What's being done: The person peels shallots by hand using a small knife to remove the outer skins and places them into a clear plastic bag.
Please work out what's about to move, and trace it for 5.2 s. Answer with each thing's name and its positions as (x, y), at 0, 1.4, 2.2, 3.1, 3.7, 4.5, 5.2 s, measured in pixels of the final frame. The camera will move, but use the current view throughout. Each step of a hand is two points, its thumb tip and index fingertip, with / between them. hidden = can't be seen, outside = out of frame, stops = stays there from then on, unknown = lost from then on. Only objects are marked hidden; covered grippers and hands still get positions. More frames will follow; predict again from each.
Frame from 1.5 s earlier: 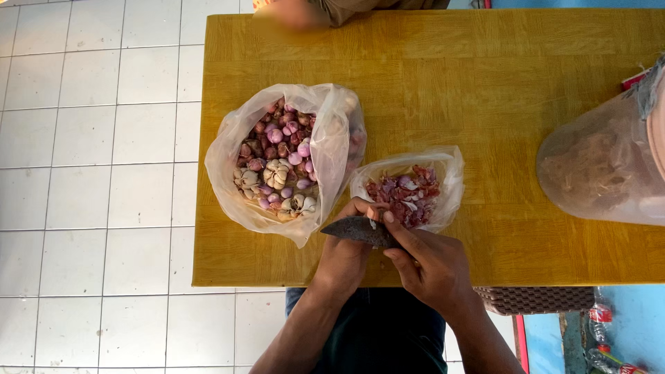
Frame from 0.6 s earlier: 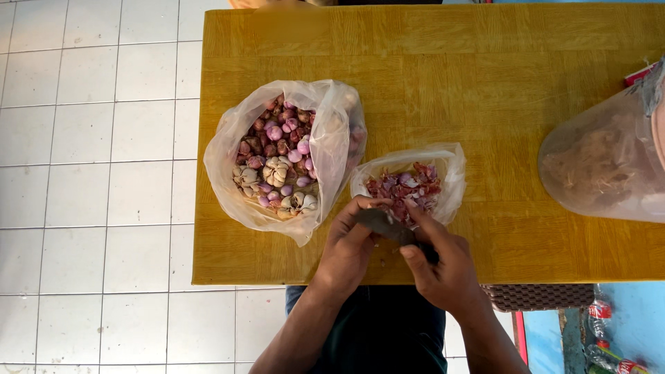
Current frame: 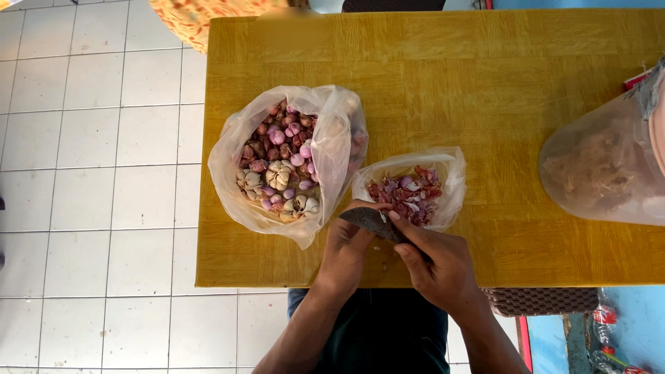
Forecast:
small dark knife: (387, 229) (382, 232) (392, 230) (406, 205) (382, 231) (384, 230) (401, 224)
left hand: (378, 220)/(387, 212) (379, 224)/(385, 204) (379, 223)/(386, 211) (366, 210)/(377, 199) (380, 221)/(385, 203) stops
right hand: (395, 245)/(394, 214) (392, 252)/(400, 210) (398, 244)/(396, 216) (416, 224)/(410, 214) (388, 251)/(397, 210) (389, 251)/(394, 214) (413, 241)/(395, 218)

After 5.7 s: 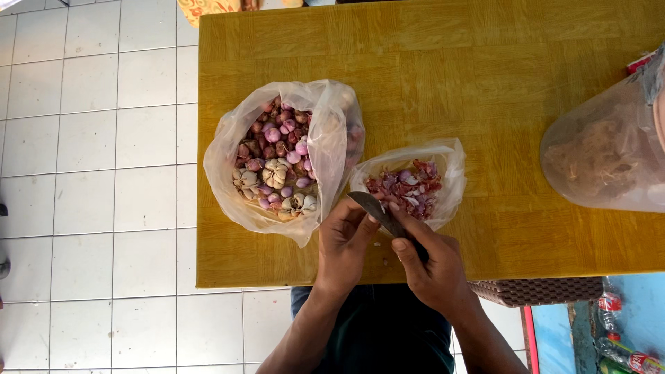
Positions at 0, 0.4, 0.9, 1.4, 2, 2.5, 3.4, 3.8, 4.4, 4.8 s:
small dark knife: (390, 222) (401, 221) (402, 216) (419, 214) (420, 202) (388, 222) (398, 227) (390, 226) (407, 221) (387, 227)
right hand: (394, 240)/(394, 206) (406, 236)/(395, 209) (410, 233)/(397, 207) (432, 222)/(401, 215) (426, 216)/(422, 208) (396, 241)/(403, 200) (405, 245)/(411, 204) (397, 245)/(398, 210) (418, 232)/(395, 214) (394, 245)/(402, 205)

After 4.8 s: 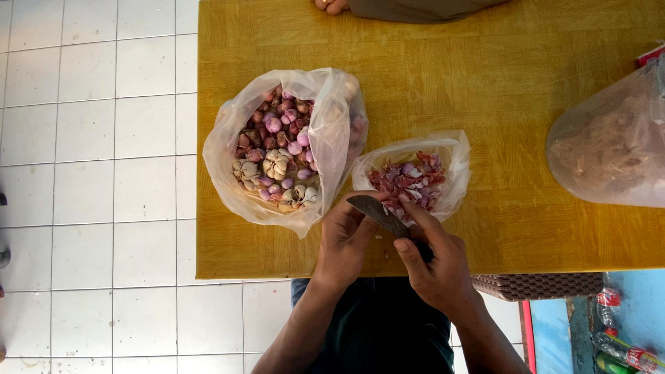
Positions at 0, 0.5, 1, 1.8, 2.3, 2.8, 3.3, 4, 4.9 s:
small dark knife: (390, 221) (390, 219) (416, 214) (419, 200) (415, 208) (390, 226) (391, 228) (388, 231) (385, 230)
left hand: (380, 215)/(385, 198) (380, 216)/(383, 201) (382, 214)/(392, 200) (374, 208)/(382, 194) (378, 209)/(382, 194) (380, 212)/(383, 196) (380, 215)/(383, 202) (382, 219)/(382, 208) (376, 219)/(372, 213)
right hand: (396, 240)/(405, 200) (396, 240)/(396, 206) (426, 223)/(401, 212) (426, 215)/(413, 191) (425, 221)/(412, 199) (395, 244)/(400, 205) (398, 246)/(401, 206) (393, 248)/(397, 208) (393, 249)/(392, 215)

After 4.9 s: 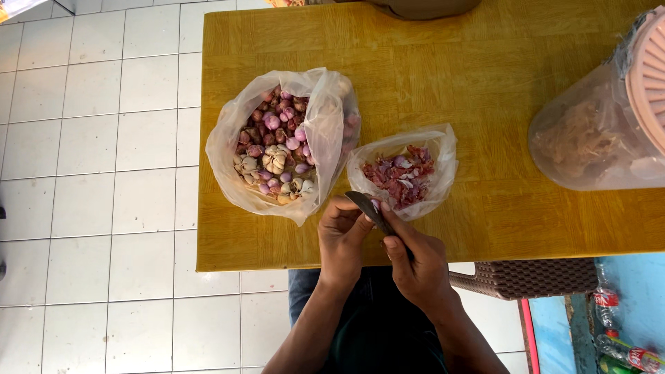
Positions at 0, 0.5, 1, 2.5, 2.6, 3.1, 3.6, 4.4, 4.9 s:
small dark knife: (379, 221) (395, 218) (385, 219) (387, 220) (385, 220) (398, 217) (386, 218) (399, 214) (405, 195)
left hand: (371, 212)/(366, 206) (375, 212)/(371, 202) (373, 211)/(372, 202) (372, 212)/(373, 202) (373, 214)/(371, 204) (372, 215)/(372, 202) (374, 211)/(373, 199) (377, 213)/(377, 199) (372, 200)/(369, 186)
right hand: (387, 238)/(386, 207) (408, 229)/(384, 211) (392, 236)/(393, 199) (392, 235)/(392, 200) (390, 237)/(390, 204) (411, 223)/(385, 220) (394, 235)/(400, 196) (410, 227)/(390, 208) (414, 211)/(412, 184)

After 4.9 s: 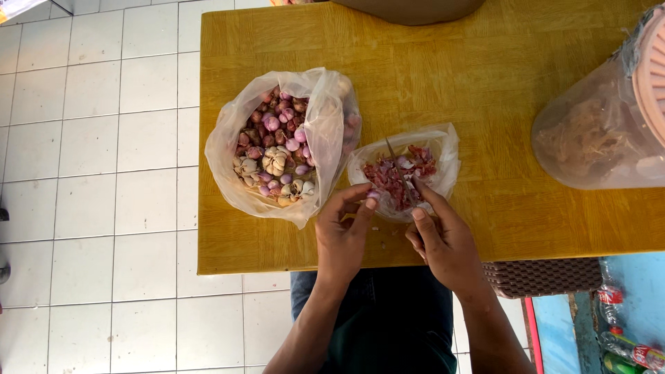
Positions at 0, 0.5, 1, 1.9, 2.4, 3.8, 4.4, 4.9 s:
small dark knife: (406, 195) (396, 212) (414, 190) (414, 190) (403, 209) (403, 209) (417, 185) (406, 193)
small purple shallot: (373, 196) (382, 197) (381, 194) (387, 191) (389, 195) (387, 193) (380, 188) (377, 190)
left hand: (372, 200)/(370, 186) (381, 202)/(382, 186) (380, 199)/(378, 184) (387, 198)/(385, 179) (388, 200)/(390, 185) (386, 201)/(387, 184) (376, 192)/(377, 173) (372, 196)/(377, 182)
right hand: (415, 212)/(413, 184) (402, 223)/(404, 185) (420, 205)/(413, 190) (422, 202)/(412, 187) (408, 218)/(403, 187) (408, 216)/(398, 194) (425, 202)/(419, 192) (412, 208)/(410, 200)

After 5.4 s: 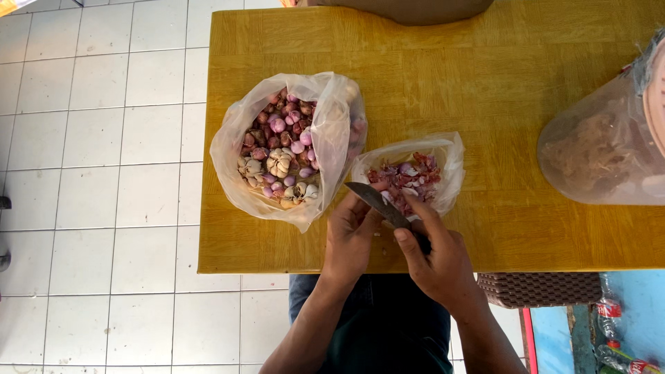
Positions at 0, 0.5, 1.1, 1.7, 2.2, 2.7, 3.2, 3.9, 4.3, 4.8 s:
small dark knife: (390, 213) (392, 211) (407, 207) (398, 210) (419, 196) (419, 193) (418, 201) (391, 220) (391, 219) (398, 221)
left hand: (381, 205)/(385, 186) (384, 208)/(389, 192) (388, 209)/(391, 190) (389, 208)/(390, 195) (375, 202)/(385, 189) (375, 204)/(384, 194) (381, 204)/(392, 192) (384, 212)/(387, 203) (386, 215)/(388, 210) (386, 212)/(389, 209)
right hand: (398, 231)/(409, 195) (398, 231)/(400, 198) (416, 224)/(405, 201) (404, 229)/(402, 202) (427, 212)/(415, 191) (424, 205)/(424, 197) (420, 217)/(423, 189) (398, 240)/(404, 204) (397, 240)/(402, 205) (403, 239)/(411, 202)

